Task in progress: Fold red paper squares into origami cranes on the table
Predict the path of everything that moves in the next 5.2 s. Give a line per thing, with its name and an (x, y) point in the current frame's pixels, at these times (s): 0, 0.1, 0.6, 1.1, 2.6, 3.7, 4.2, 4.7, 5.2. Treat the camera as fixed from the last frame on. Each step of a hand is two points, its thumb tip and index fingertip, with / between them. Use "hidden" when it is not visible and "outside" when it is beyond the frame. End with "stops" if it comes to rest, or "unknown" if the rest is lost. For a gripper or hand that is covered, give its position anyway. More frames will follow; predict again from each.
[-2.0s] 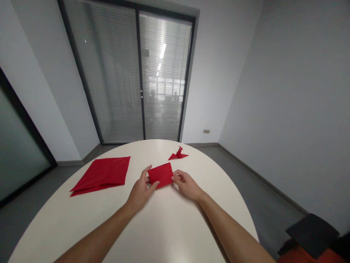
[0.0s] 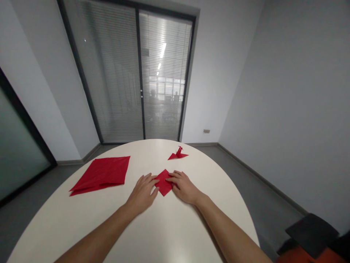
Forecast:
small folded red paper: (164, 183) (163, 183) (163, 186) (162, 184) (165, 188) (164, 193) (163, 200) (158, 192) (160, 185)
left hand: (157, 187)/(161, 181) (157, 186)/(160, 181) (156, 185)/(160, 183) (158, 186)/(160, 186) (157, 187)/(161, 182) (157, 186)/(161, 184) (157, 183)/(160, 183) (154, 178)/(153, 179) (152, 183)/(155, 178)
right hand: (173, 185)/(165, 179) (172, 185)/(165, 179) (170, 188)/(165, 184) (173, 192)/(164, 187) (172, 181)/(168, 177) (169, 183)/(165, 182) (168, 180)/(166, 175) (162, 194)/(160, 183) (163, 205)/(160, 182)

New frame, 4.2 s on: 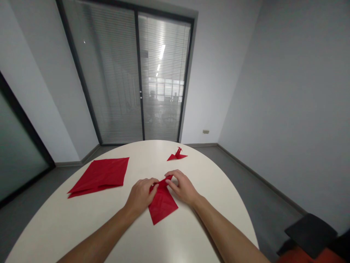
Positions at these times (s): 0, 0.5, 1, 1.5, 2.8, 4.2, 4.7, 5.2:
small folded red paper: (162, 201) (157, 193) (159, 187) (161, 185) (163, 182) (161, 181) (162, 186) (162, 188)
left hand: (156, 184)/(159, 184) (153, 180)/(152, 180) (151, 184)/(154, 179) (154, 187)/(157, 181) (156, 190)/(162, 179) (154, 189)/(161, 182) (155, 188)/(160, 185) (157, 191)/(162, 187)
right hand: (168, 181)/(166, 177) (161, 195)/(160, 184) (162, 206)/(159, 183) (168, 202)/(164, 184) (172, 183)/(167, 173) (162, 198)/(163, 180) (167, 198)/(163, 193) (172, 189)/(163, 184)

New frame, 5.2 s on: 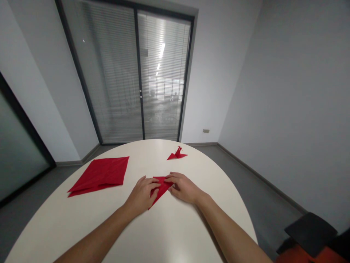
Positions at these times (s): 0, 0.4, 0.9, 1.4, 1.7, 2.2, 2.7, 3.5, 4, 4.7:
left hand: (157, 189)/(162, 186) (160, 193)/(163, 186) (157, 189)/(162, 186) (157, 187)/(160, 184) (153, 181)/(158, 178) (148, 177)/(152, 174) (146, 178)/(151, 175) (159, 193)/(164, 183) (157, 191)/(163, 182) (155, 191)/(162, 181)
right hand: (171, 188)/(163, 182) (172, 188)/(165, 183) (173, 185)/(169, 184) (169, 184)/(166, 184) (168, 183)/(164, 172) (168, 185)/(165, 167) (169, 188)/(160, 180) (170, 191)/(160, 181) (167, 191)/(163, 179) (166, 196)/(166, 177)

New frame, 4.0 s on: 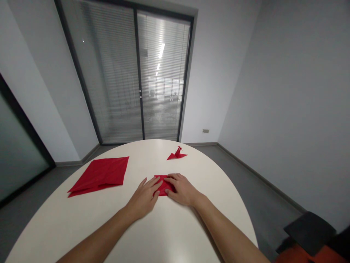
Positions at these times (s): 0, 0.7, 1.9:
right hand: (166, 191)/(163, 179) (165, 196)/(166, 177) (171, 185)/(167, 177)

